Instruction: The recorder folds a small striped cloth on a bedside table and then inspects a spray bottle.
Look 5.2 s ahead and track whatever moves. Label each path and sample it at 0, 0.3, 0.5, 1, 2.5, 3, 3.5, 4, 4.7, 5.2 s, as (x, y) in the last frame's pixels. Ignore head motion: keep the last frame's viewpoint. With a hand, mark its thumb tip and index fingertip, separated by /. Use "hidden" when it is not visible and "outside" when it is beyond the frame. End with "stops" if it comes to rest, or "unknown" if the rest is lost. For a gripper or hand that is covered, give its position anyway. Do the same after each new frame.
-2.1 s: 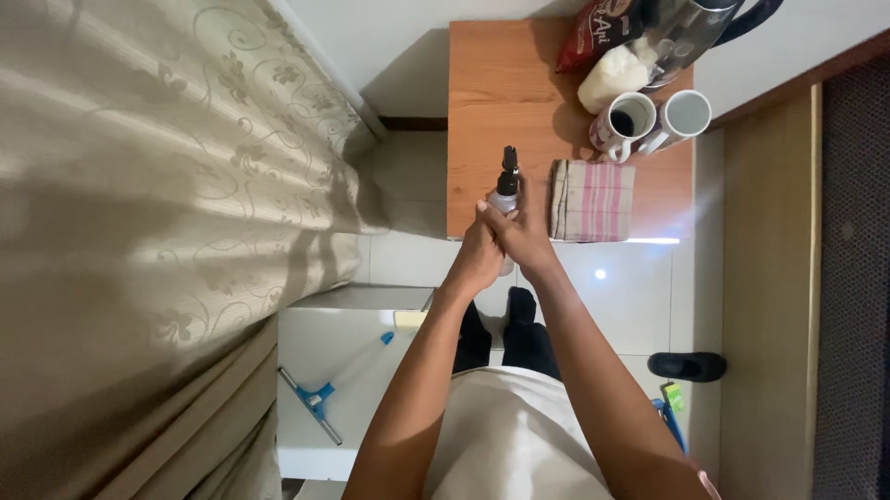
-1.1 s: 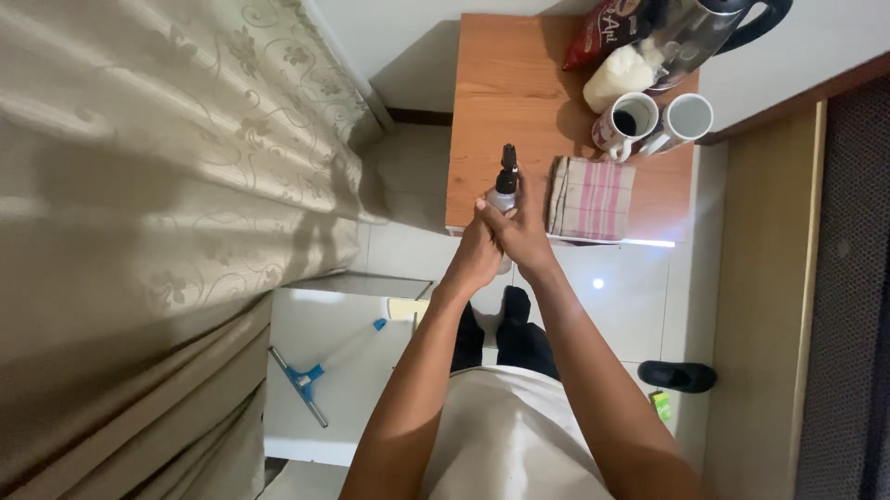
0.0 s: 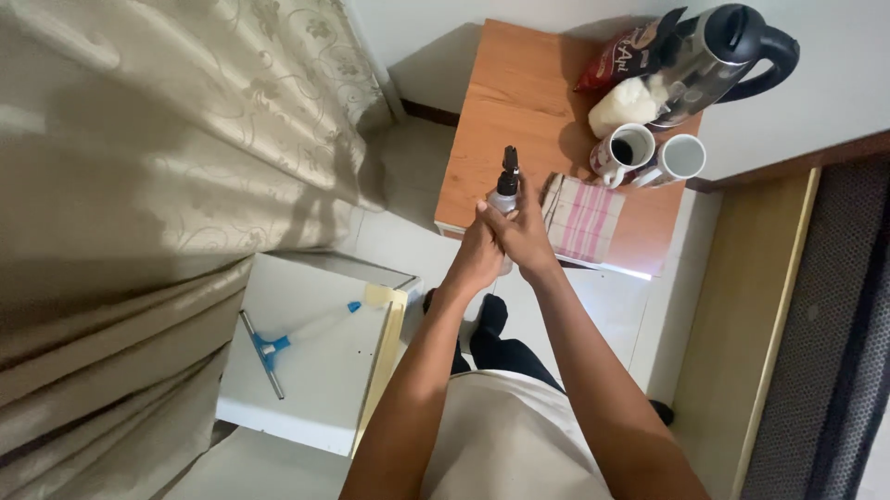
small clear spray bottle with black nozzle: (503, 207) (505, 205) (505, 206) (504, 204) (487, 200) (486, 199) (472, 196) (460, 202) (455, 202) (457, 209)
left hand: (508, 218)/(507, 190) (514, 218)/(513, 197) (516, 216)/(510, 193) (516, 217)/(512, 191) (497, 213)/(496, 196) (491, 215)/(494, 197) (476, 210)/(473, 184) (464, 215)/(470, 201) (462, 214)/(462, 190) (463, 222)/(462, 197)
right hand: (479, 204)/(502, 167) (481, 206)/(503, 168) (481, 206)/(504, 165) (481, 208)/(495, 171) (464, 204)/(481, 165) (459, 197)/(479, 168) (448, 194)/(474, 160) (436, 197)/(459, 169) (433, 199)/(460, 168) (434, 206)/(460, 177)

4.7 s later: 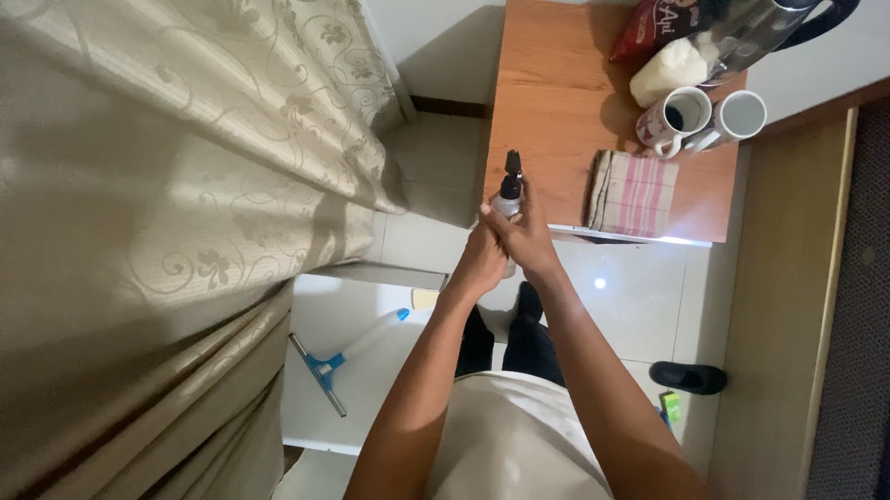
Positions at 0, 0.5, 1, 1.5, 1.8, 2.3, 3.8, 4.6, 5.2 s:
small clear spray bottle with black nozzle: (506, 208) (509, 215) (511, 227) (515, 230) (518, 233) (532, 234) (605, 230) (631, 234) (621, 240)
left hand: (517, 220)/(510, 195) (518, 228)/(511, 202) (517, 241)/(512, 208) (521, 247)/(519, 225) (528, 246)/(518, 219) (543, 248)/(533, 224) (614, 245)/(602, 215) (644, 246)/(631, 216) (630, 255)/(618, 227)
right hand: (484, 208)/(506, 172) (486, 214)/(507, 181) (489, 226)/(511, 190) (492, 230)/(512, 199) (494, 233)/(516, 197) (510, 237)/(529, 198) (586, 235)/(601, 189) (611, 237)/(630, 192) (603, 242)/(623, 196)

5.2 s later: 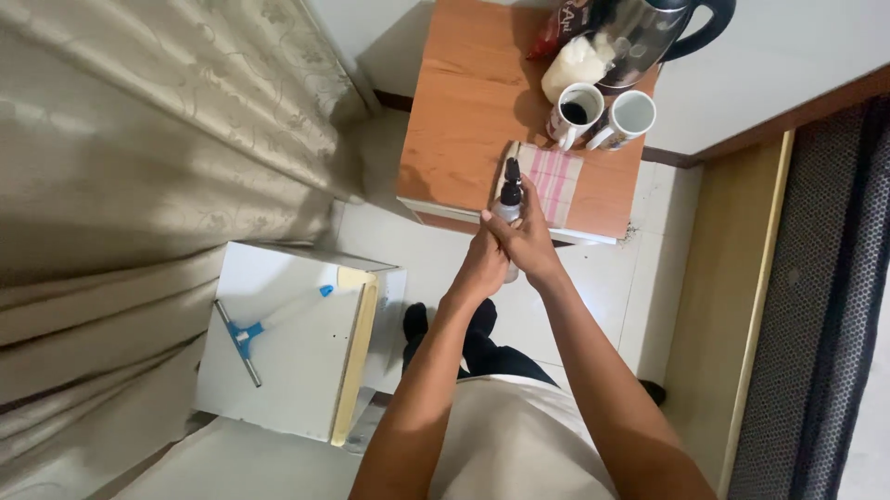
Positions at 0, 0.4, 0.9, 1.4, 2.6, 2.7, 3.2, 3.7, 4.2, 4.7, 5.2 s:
small clear spray bottle with black nozzle: (506, 215) (493, 223) (467, 226) (445, 226) (402, 216) (402, 217) (397, 217) (399, 225) (402, 234) (409, 245) (412, 254)
left hand: (513, 230)/(509, 204) (500, 238)/(498, 219) (472, 242)/(475, 222) (447, 242)/(452, 219) (409, 234)/(414, 215) (407, 235)/(409, 213) (400, 234)/(405, 210) (404, 241)/(406, 218) (409, 251)/(412, 230) (416, 260)/(412, 235) (418, 268)/(420, 249)
right hand: (485, 214)/(509, 172) (469, 223)/(502, 176) (443, 226)/(467, 184) (418, 224)/(443, 193) (375, 215)/(397, 191) (374, 215)/(395, 192) (369, 215)/(389, 197) (371, 224)/(393, 201) (372, 234)/(392, 209) (383, 248)/(403, 211) (385, 260)/(408, 211)

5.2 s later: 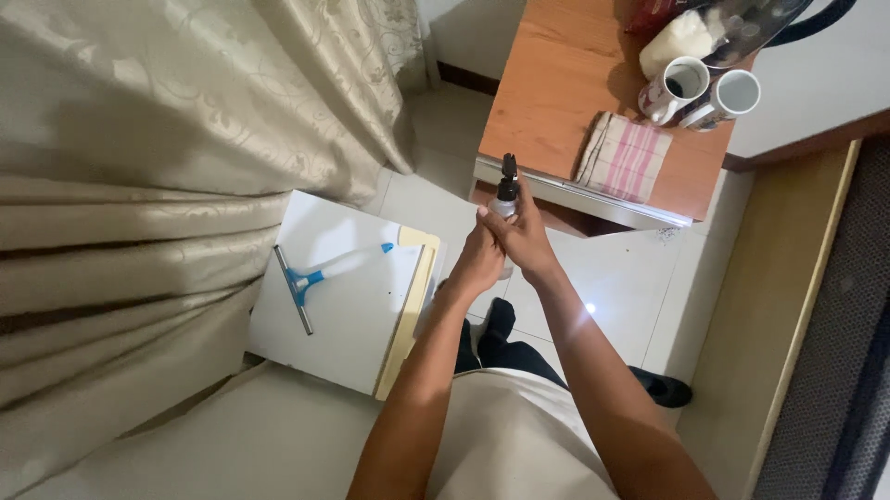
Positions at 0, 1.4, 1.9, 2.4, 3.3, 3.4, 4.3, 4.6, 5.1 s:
small clear spray bottle with black nozzle: (503, 211) (517, 223) stops
left hand: (508, 225)/(507, 209) (523, 236)/(515, 221) (523, 238)/(517, 218) (523, 241)/(518, 223) (519, 238)/(528, 218) (521, 237)/(528, 221) (526, 240)/(534, 227) (525, 241)/(529, 225) (523, 240)/(525, 224)
right hand: (481, 211)/(506, 166) (497, 227)/(514, 183) (500, 227)/(519, 183) (498, 227)/(519, 186) (501, 213)/(530, 183) (502, 212)/(530, 183) (510, 214)/(543, 188) (507, 216)/(540, 192) (504, 212)/(536, 191)

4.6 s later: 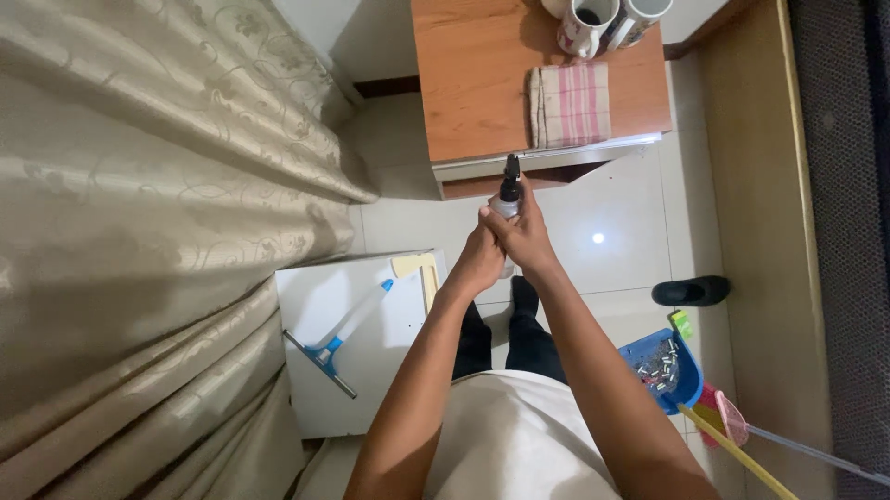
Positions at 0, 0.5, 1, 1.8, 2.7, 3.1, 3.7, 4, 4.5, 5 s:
small clear spray bottle with black nozzle: (506, 211) (501, 209) (499, 211) (510, 201) (525, 172) (523, 166) (517, 174) (506, 187) (492, 201) (497, 185)
left hand: (510, 226)/(507, 207) (507, 226)/(502, 208) (506, 226)/(504, 210) (512, 220)/(514, 202) (533, 186)/(530, 175) (527, 187)/(531, 166) (519, 194)/(513, 172) (514, 204)/(508, 183) (495, 222)/(479, 197) (501, 210)/(486, 170)
right hand: (483, 211)/(503, 174) (479, 209)/(499, 175) (475, 212)/(494, 177) (487, 203)/(510, 161) (504, 172)/(527, 125) (502, 168)/(519, 127) (494, 176)/(516, 133) (483, 191)/(499, 150) (473, 204)/(485, 166) (483, 199)/(489, 154)

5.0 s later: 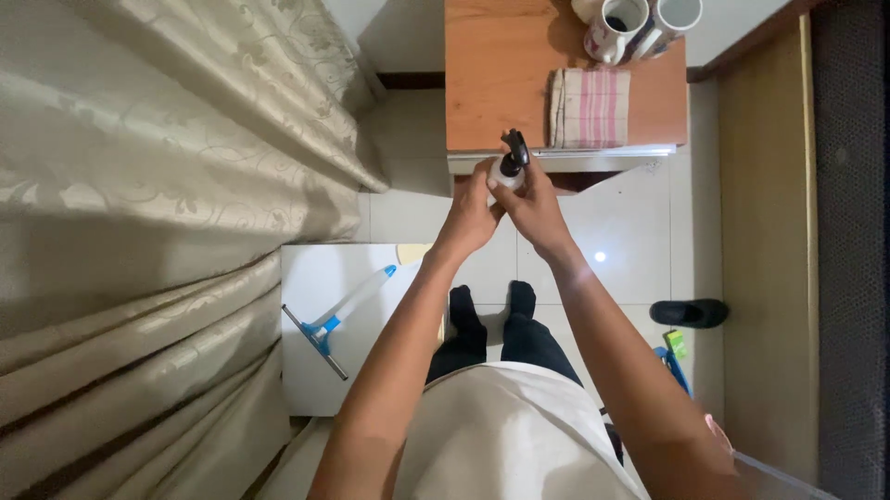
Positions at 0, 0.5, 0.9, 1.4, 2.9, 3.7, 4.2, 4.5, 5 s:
small clear spray bottle with black nozzle: (506, 172) (532, 159) (573, 154) (631, 150) (659, 134) (672, 102) (672, 92) (676, 92) (677, 98)
left hand: (507, 198)/(496, 156) (532, 182)/(522, 138) (570, 176)/(569, 133) (617, 175)/(616, 133) (647, 160)/(642, 122) (657, 127)/(656, 99) (653, 118)/(659, 78) (655, 120)/(655, 81) (625, 143)/(614, 101)
right hand: (491, 184)/(502, 140) (523, 178)/(536, 140) (560, 171)/(578, 138) (616, 166)/(632, 135) (648, 150)/(662, 122) (667, 117)/(677, 90) (660, 113)/(681, 83) (660, 113)/(696, 79) (649, 158)/(674, 133)

